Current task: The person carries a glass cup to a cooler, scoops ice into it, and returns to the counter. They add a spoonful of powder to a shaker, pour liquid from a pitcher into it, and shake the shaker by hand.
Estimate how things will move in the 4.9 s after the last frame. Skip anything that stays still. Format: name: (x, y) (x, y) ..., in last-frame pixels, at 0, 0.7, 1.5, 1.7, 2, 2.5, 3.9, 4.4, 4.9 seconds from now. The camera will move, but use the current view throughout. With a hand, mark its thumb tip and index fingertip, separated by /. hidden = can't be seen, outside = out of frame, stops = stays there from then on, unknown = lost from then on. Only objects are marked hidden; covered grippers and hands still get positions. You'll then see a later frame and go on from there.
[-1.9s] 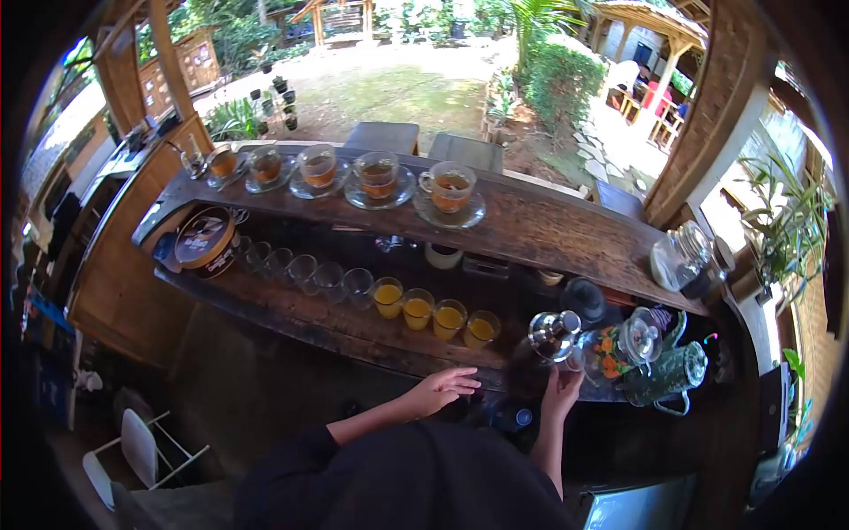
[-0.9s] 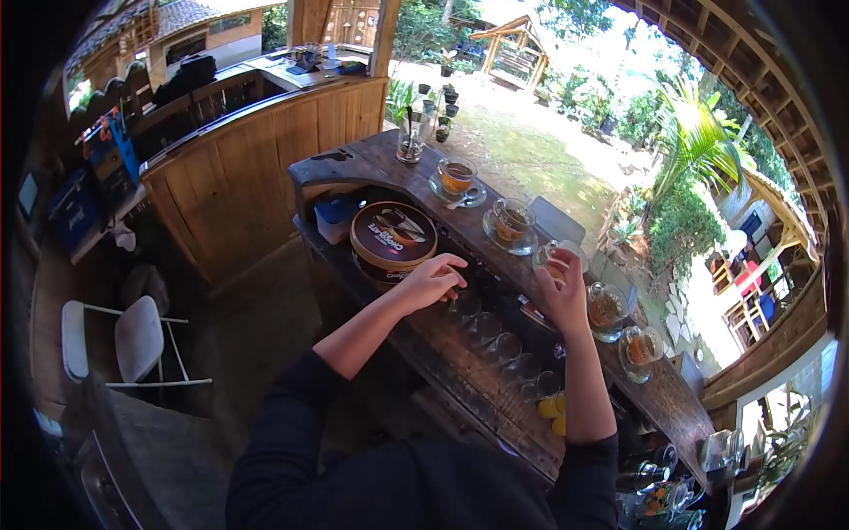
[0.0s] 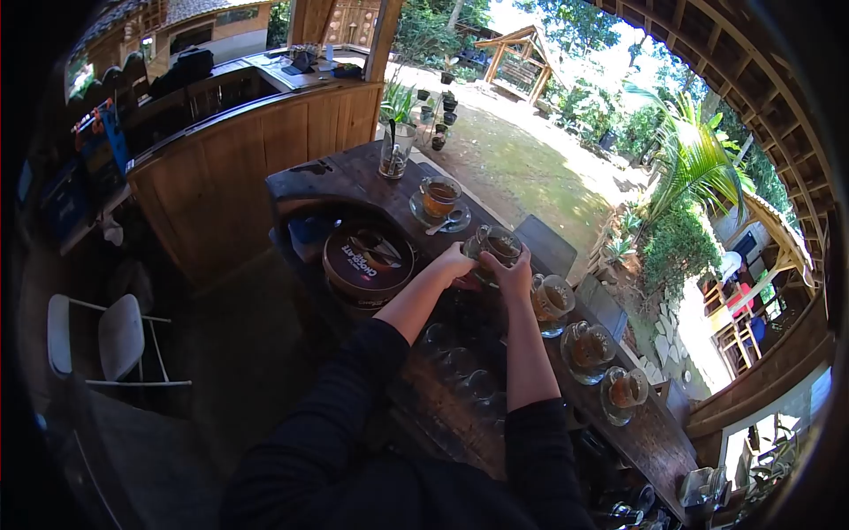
glass cup of tea with saucer: (497, 252) (468, 261) (317, 359) (269, 397) (213, 430) (158, 407) (86, 290) (98, 232) (100, 203)
left hand: (480, 264)/(471, 250) (442, 277)/(445, 258) (295, 394)/(271, 356) (254, 431)/(226, 398) (209, 458)/(183, 428) (153, 437)/(138, 413) (83, 314)/(80, 308) (91, 251)/(90, 249) (92, 219)/(91, 220)
right hand: (485, 254)/(522, 243) (458, 270)/(492, 248) (320, 396)/(325, 323) (278, 428)/(263, 359) (225, 463)/(197, 398) (165, 433)/(144, 376) (83, 299)/(81, 265) (95, 235)/(96, 211) (97, 207)/(99, 187)

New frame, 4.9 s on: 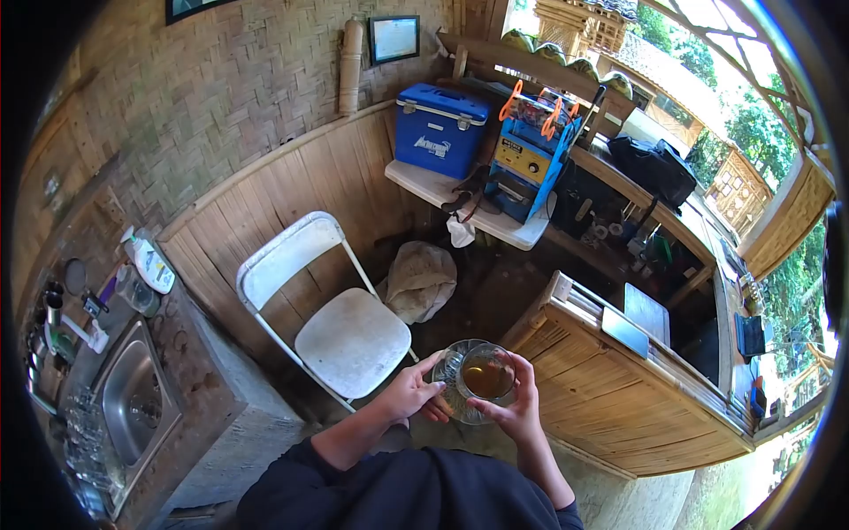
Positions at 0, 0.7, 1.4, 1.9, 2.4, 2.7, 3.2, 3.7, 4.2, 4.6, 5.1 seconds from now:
glass cup of tea with saucer: (480, 378) (452, 230) (467, 167) (468, 148) (456, 158) (449, 162) (434, 171) (437, 176) stops
left hand: (442, 383)/(441, 352) (423, 235)/(423, 218) (448, 174)/(446, 164) (454, 156)/(446, 150) (445, 169)/(435, 164) (437, 172)/(429, 167) (421, 175)/(420, 173) (426, 177)/(424, 178) (429, 181)/(426, 179) (428, 177)/(421, 176) (395, 106)/(390, 106)
right hand: (469, 405)/(506, 355) (445, 239)/(472, 205) (464, 169)/(478, 146) (473, 147)/(475, 129) (464, 155)/(461, 139) (455, 157)/(455, 145) (434, 170)/(443, 159) (437, 177)/(442, 166) (440, 177)/(446, 166) (455, 161)/(461, 161) (475, 123)/(487, 120)

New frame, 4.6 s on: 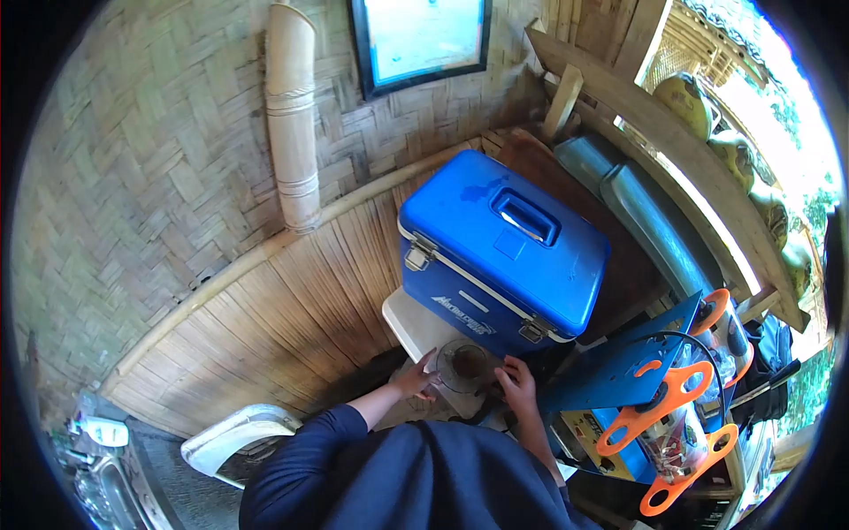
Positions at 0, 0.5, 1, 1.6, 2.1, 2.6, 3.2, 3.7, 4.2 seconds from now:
blue cooler lid: (507, 237) (507, 237) (522, 216) (557, 164) (560, 164) (558, 158) stops
metal ice scoop: hidden hidden hidden (483, 266) (483, 266) (477, 265) (474, 268) (508, 282) (499, 273)
left hand: (439, 375)/(434, 352) (385, 250)/(382, 231) (418, 199)/(412, 176) (478, 98)/(461, 91) (476, 114)/(475, 108) (474, 111)/(477, 111) stops
right hand: (493, 375)/(508, 358) (558, 347)/(586, 334) (587, 330)/(617, 303) (540, 284)/(549, 273) (516, 281)/(525, 271) (499, 283)/(502, 277) (494, 286)/(494, 275) (515, 274)/(518, 277) (498, 271)/(500, 265)

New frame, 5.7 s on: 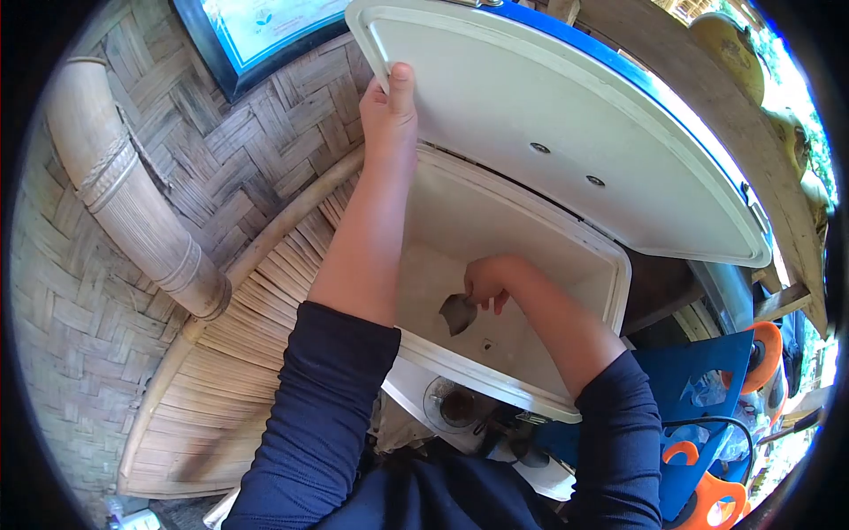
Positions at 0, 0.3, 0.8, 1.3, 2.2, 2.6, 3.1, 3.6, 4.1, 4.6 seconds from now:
metal ice scoop: (459, 313) (492, 296) (464, 288) (461, 293) (450, 279) (432, 258) (433, 287) (424, 259) (425, 258) (428, 277)
right hand: (479, 303)/(482, 304) (510, 285)/(511, 288) (491, 286)/(483, 281) (493, 290)/(490, 287) (489, 281)/(483, 275) (459, 267)/(453, 261) (458, 280)/(455, 276) (448, 276)/(445, 273) (452, 276)/(447, 272) (451, 276)/(453, 275)

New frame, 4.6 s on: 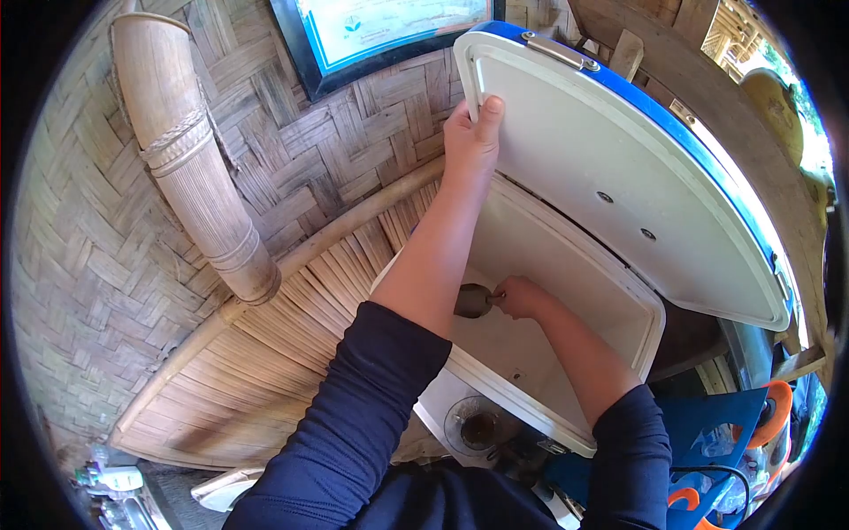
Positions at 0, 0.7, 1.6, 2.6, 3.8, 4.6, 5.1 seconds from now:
blue cooler lid: (624, 179) (624, 180) (626, 179) (628, 187) (642, 188) (635, 194) (636, 198)
metal ice scoop: (474, 301) (457, 323) (465, 305) (483, 275) (533, 467) (498, 450) (494, 449)
left hand: (494, 95)/(500, 94) (493, 96)/(496, 95) (490, 98)/(498, 97) (482, 89)/(495, 89) (486, 86)/(498, 84) (479, 84)/(496, 78) (479, 85)/(459, 66)
right hand: (496, 303)/(497, 303) (472, 329)/(476, 331) (495, 301)/(486, 302) (525, 281)/(515, 279) (550, 518)/(554, 505) (505, 480)/(509, 476) (507, 478)/(514, 473)

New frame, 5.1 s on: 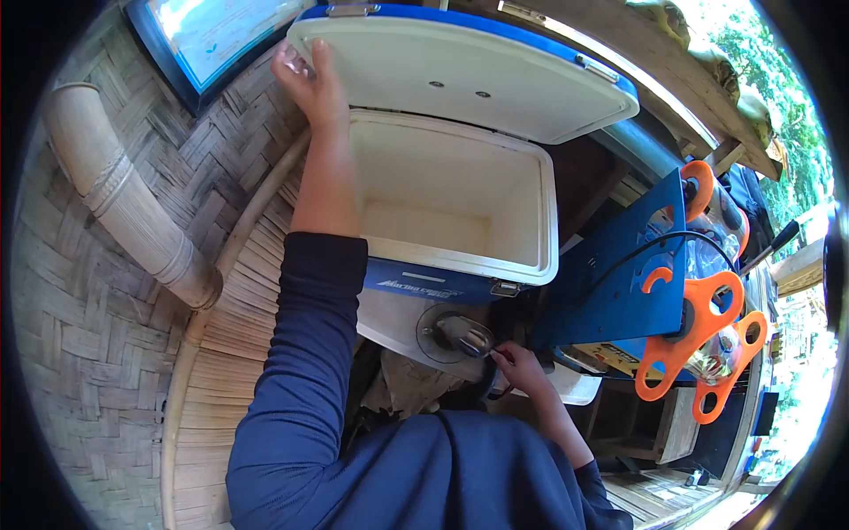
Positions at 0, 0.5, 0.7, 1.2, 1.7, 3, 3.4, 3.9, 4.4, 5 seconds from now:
glass cup of tea with saucer: (444, 334) (444, 334) (444, 334) (444, 334) (444, 334) (444, 334) (448, 334) (444, 333) (440, 345) (426, 378)
blue cooler lid: (462, 73) (458, 117) (449, 147) (437, 174) (440, 172) (435, 191) stops
metal ice scoop: (467, 337) (481, 335) (491, 335) (492, 278) (485, 273) hidden hidden hidden hidden hidden
left hand: (311, 46)/(296, 42) (303, 115)/(259, 87) (279, 159)/(261, 126) (297, 201)/(283, 179) (291, 195)/(292, 184) (299, 263)/(279, 249) (422, 351)/(400, 338) (438, 352)/(419, 338) (430, 366)/(411, 349) (409, 401)/(386, 375)
right hand: (494, 355)/(498, 350) (507, 357)/(510, 350) (524, 363)/(521, 355) (535, 304)/(530, 295) (531, 300)/(520, 284) (521, 318)/(514, 331) (462, 347)/(469, 307) (447, 354)/(457, 311) (443, 367)/(448, 321) (435, 412)/(431, 352)

